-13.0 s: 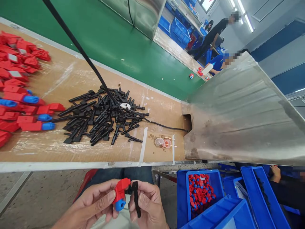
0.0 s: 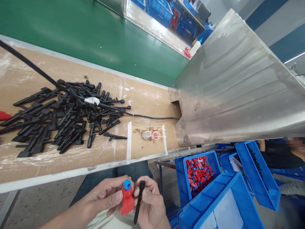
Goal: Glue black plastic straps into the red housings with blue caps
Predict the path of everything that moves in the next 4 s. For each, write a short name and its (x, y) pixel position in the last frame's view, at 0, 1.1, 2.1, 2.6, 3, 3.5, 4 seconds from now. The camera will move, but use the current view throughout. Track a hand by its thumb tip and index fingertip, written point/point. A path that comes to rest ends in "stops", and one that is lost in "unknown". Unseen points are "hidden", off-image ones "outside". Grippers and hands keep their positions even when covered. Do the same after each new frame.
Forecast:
red housing with blue cap: (127, 198) (117, 190) (117, 194) (114, 190) (116, 186) (116, 176) (118, 174)
black plastic strap: (139, 202) (129, 196) (131, 196) (134, 192) (134, 188) (136, 182) (135, 181)
left hand: (120, 194)/(128, 200) (111, 184)/(120, 196) (113, 189)/(122, 198) (108, 184)/(113, 198) (111, 178)/(120, 190) (112, 169)/(118, 183) (113, 168)/(119, 180)
right hand: (142, 193)/(136, 183) (132, 190)/(128, 181) (131, 192)/(127, 182) (136, 185)/(130, 178) (136, 180)/(130, 176) (138, 173)/(139, 163) (138, 174)/(140, 164)

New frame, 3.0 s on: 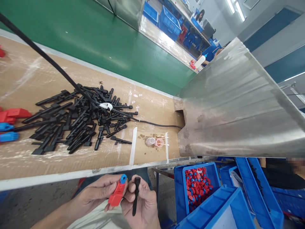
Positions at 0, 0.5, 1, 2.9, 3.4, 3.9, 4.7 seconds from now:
red housing with blue cap: (118, 192) (118, 182) (120, 180) hidden (112, 192) (111, 191) (115, 184)
black plastic strap: (135, 197) (137, 190) (137, 189) (134, 186) (128, 198) (134, 198) (136, 191)
left hand: (114, 184)/(121, 197) (116, 175)/(119, 189) (117, 173)/(120, 186) unknown
right hand: (139, 188)/(132, 183) (140, 181)/(140, 170) (141, 181)/(142, 171) (140, 180)/(140, 176) (135, 190)/(135, 175) (139, 190)/(128, 179) (141, 179)/(132, 189)

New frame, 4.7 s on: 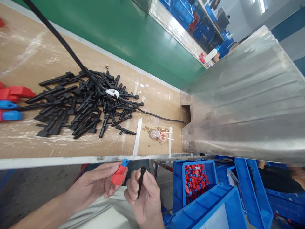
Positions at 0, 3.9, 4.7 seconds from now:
red housing with blue cap: (120, 174) (140, 152) (136, 161)
black plastic strap: (141, 182) (169, 163) (162, 168)
left hand: (119, 165)/(120, 179) (144, 148)/(140, 146) (139, 154)/(139, 154)
right hand: (146, 171)/(136, 180) (168, 163)/(158, 160) (157, 172)/(161, 161)

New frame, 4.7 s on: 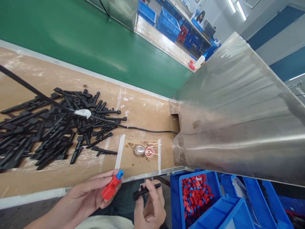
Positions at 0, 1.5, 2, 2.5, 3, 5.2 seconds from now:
red housing with blue cap: (112, 186) hidden hidden hidden (122, 190) (109, 208)
black plastic strap: (146, 190) hidden (143, 196) (136, 193) (131, 193) (116, 207)

